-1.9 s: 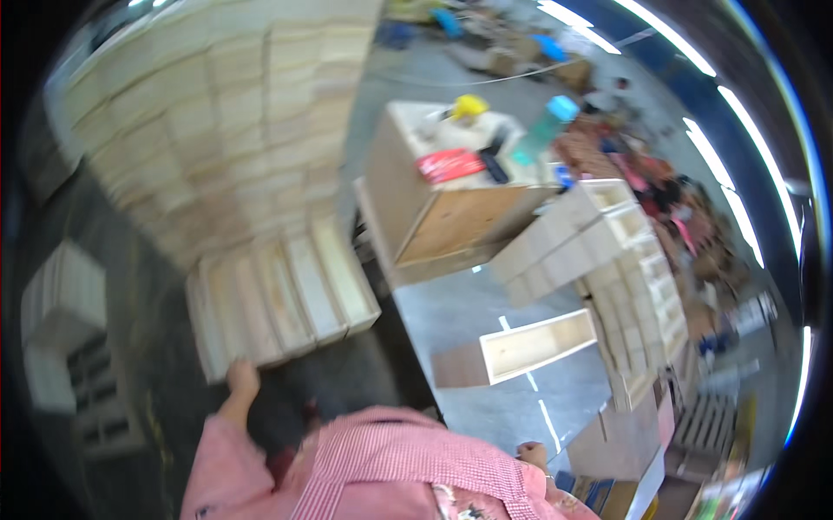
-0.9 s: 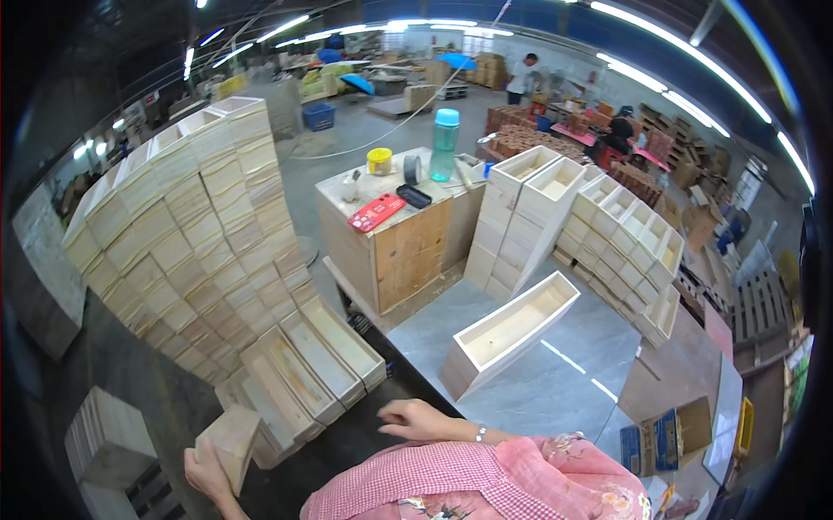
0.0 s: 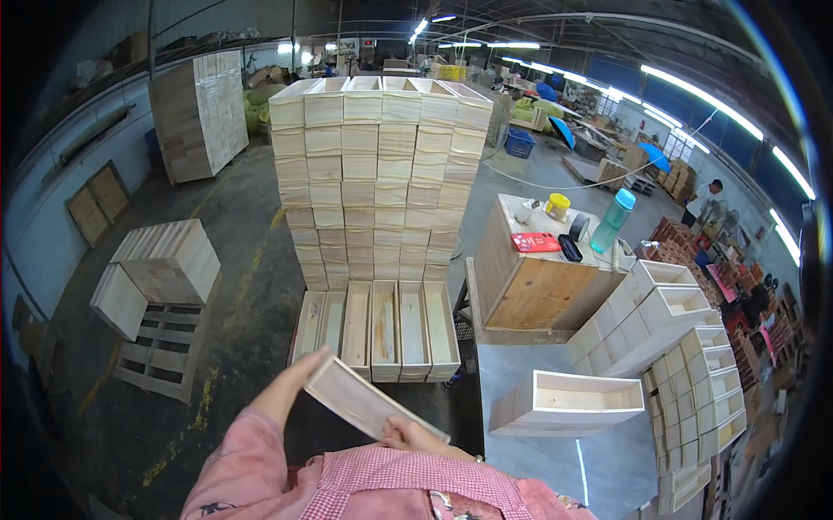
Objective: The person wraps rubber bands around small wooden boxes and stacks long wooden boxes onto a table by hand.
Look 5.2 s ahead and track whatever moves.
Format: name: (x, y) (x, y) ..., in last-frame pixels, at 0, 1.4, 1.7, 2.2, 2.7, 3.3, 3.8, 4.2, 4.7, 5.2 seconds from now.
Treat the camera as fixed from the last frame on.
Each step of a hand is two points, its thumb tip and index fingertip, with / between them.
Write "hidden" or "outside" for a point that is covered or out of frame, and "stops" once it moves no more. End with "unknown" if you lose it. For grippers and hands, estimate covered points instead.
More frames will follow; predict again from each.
long wooden box: (372, 403) (324, 406) (341, 415) (377, 434) (453, 333) (608, 383) (603, 386) (597, 389) (605, 387) (605, 387)
tan rubber band: hidden (334, 387) (348, 371) (374, 342) (513, 465) hidden hidden hidden hidden hidden
left hand: (328, 348)/(335, 363) (320, 408)/(327, 361) (329, 412)/(332, 368) (328, 441)/(361, 402) (327, 357)/(325, 312) (537, 399)/(548, 367) (535, 404)/(543, 371) (534, 411)/(546, 377) (408, 366)/(399, 351) (349, 370)/(349, 370)
right hand: (378, 441)/(389, 438) (334, 395)/(341, 401) (361, 373)/(361, 380) (367, 353)/(375, 358) (502, 469)/(493, 484) unknown

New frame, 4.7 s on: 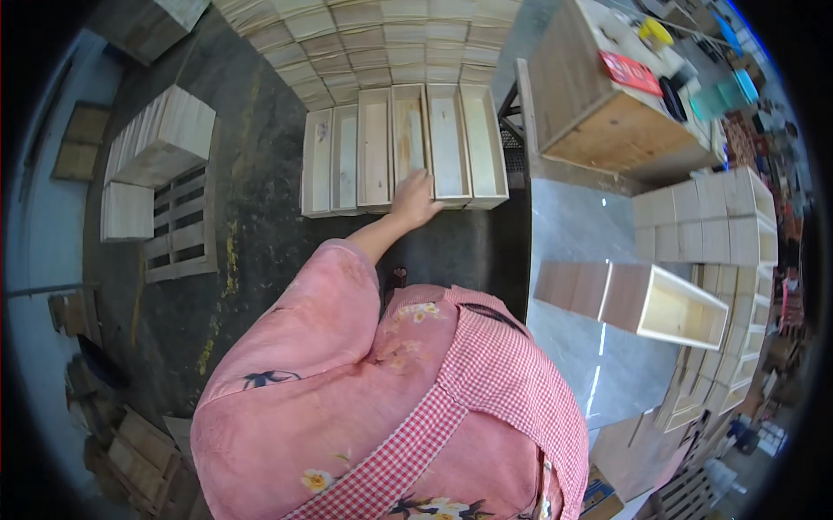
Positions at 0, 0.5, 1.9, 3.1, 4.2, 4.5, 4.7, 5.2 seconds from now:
long wooden box: (374, 146) (364, 141) (321, 240) (383, 313) (472, 347) (420, 210) (547, 121) (713, 309)
tan rubber band: hidden hidden hidden (410, 282) (516, 359) (604, 458) (625, 506) hidden
left hand: (440, 203)/(428, 182) (367, 205)/(367, 204) (253, 204)/(273, 207) (377, 312)/(388, 225) (374, 332)/(428, 277) (268, 232)/(281, 149) (349, 191)/(357, 71) (642, 340)/(681, 285)
right hand: (570, 478)/(571, 483) (556, 408)/(560, 404) (500, 318)/(502, 320) (413, 299)/(413, 298) (542, 361)/(532, 363) (610, 473)/(602, 471) (630, 519)/(624, 519) (610, 496)/(606, 498)

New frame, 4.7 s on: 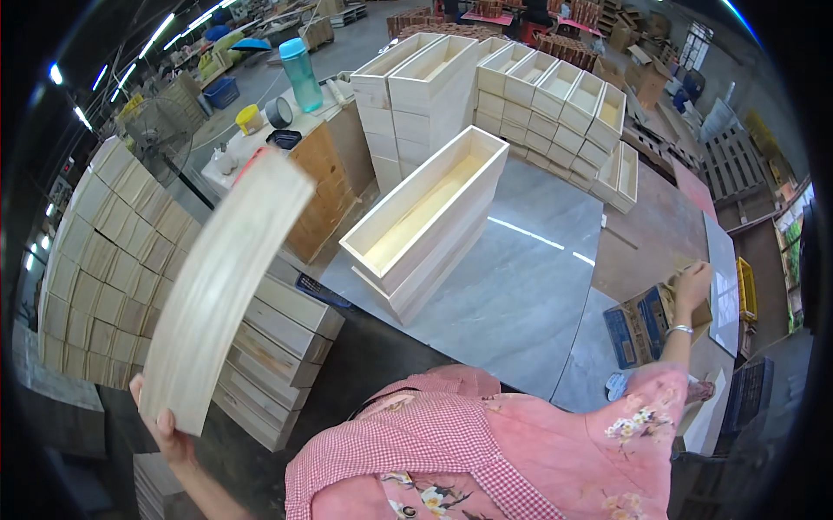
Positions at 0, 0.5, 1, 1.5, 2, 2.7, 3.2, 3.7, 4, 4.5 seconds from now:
long wooden box: (427, 205) (427, 205) (427, 205) (441, 220) (439, 229) stops
long wooden box: (224, 289) (404, 173) (423, 181) (422, 188) (414, 198) (418, 198) (417, 198) stops
left hand: (169, 413)/(150, 375) (358, 286)/(307, 247) (374, 281)/(333, 242) (391, 295)/(324, 252) (387, 290)/(341, 263) (389, 289)/(340, 258) (383, 296)/(344, 267) (368, 296)/(342, 275) (369, 297)/(342, 278) (372, 296)/(347, 281)
right hand: (698, 262)/(697, 269) (671, 281)/(674, 285) (566, 199)/(572, 185) (502, 164)/(500, 146) (501, 159)/(499, 148) stops

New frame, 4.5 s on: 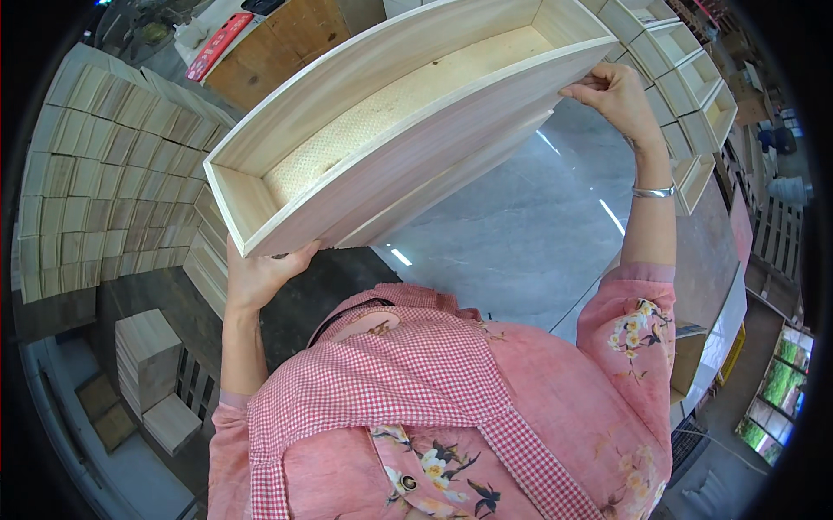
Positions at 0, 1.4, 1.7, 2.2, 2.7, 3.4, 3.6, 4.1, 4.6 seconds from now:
long wooden box: (449, 185) (439, 188) (435, 191) (445, 189) (444, 187) (445, 179) (445, 179) (422, 185) (411, 188)
long wooden box: (456, 195) (456, 195) (456, 195) (456, 195) (456, 195) (456, 195) (456, 195) (420, 200) (399, 203)
long wooden box: (441, 207) (441, 207) (441, 207) (441, 207) (441, 207) (441, 207) (441, 207) (406, 211) (388, 214)
long wooden box: (440, 165) (416, 188) (410, 191) (434, 188) (410, 197) (397, 192) (401, 189) (395, 159) (393, 151)
long wooden box: (406, 114) (386, 131) (382, 128) (407, 125) (394, 117) (364, 90) (357, 87) (398, 96) (418, 96)
left hand: (313, 244)/(289, 211) (365, 240)/(356, 222) (362, 245)/(349, 230) (341, 246)/(329, 238) (349, 240)/(334, 240) (326, 244)/(303, 252) (328, 251)/(312, 246) (328, 191)/(347, 198) (376, 201)/(397, 214)
right hand: (566, 92)/(573, 84) (528, 139)/(529, 125) (536, 138)/(540, 125) (543, 125)/(554, 117) (544, 122)/(544, 98) (575, 99)/(580, 95) (569, 106)/(570, 95) (438, 221)/(429, 226) (460, 247)/(440, 246)

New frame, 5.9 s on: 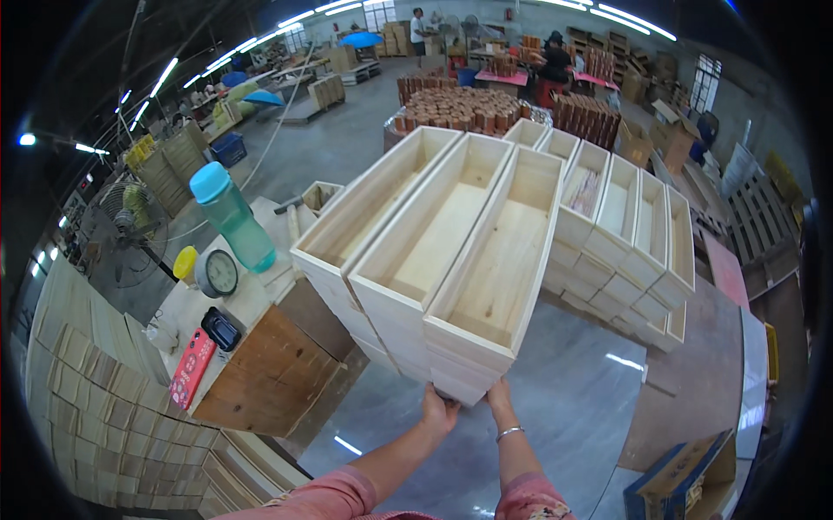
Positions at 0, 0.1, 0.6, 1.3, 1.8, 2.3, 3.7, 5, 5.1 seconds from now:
long wooden box: (500, 253) (502, 253) (502, 297) stops
long wooden box with orange-streaked bottom: (240, 498) (240, 498) (240, 498) (240, 498) (237, 501) outside outside outside outside
left hand: (429, 382)/(441, 375) (429, 380)/(443, 373) (409, 403)/(422, 400) outside/(290, 517) outside outside outside outside outside
right hand: (496, 362)/(480, 374) (497, 362)/(480, 374) (496, 405)/(489, 415) outside/(456, 517) outside outside outside outside outside

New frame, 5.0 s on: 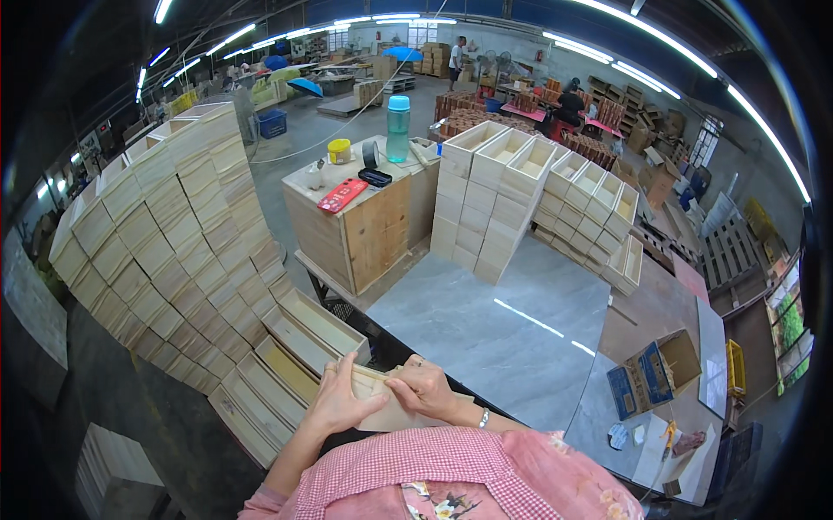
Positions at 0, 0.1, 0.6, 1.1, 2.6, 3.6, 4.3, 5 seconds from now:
long wooden box with orange-streaked bottom: (387, 400) (395, 396) (467, 354) (446, 328) stops
long wooden box: (299, 344) (299, 344) (299, 344) (299, 344) (279, 372) (334, 422) (318, 404) (249, 420)
tan rubber band: hidden hidden hidden hidden hidden hidden (304, 443) (420, 417)
left hand: (386, 400)/(351, 353) (395, 398)/(361, 351) (433, 381)/(425, 329) (431, 381)/(410, 355) (232, 360)/(240, 366) (324, 388)/(311, 410) (283, 350)/(275, 364) (224, 394)/(205, 407)
right hand: (387, 381)/(389, 381) (396, 365)/(402, 370) (565, 288)/(569, 300) (569, 392)/(569, 401) (437, 346)/(434, 341) (364, 432)/(368, 418) (311, 469)/(315, 460) (414, 411)/(411, 404)

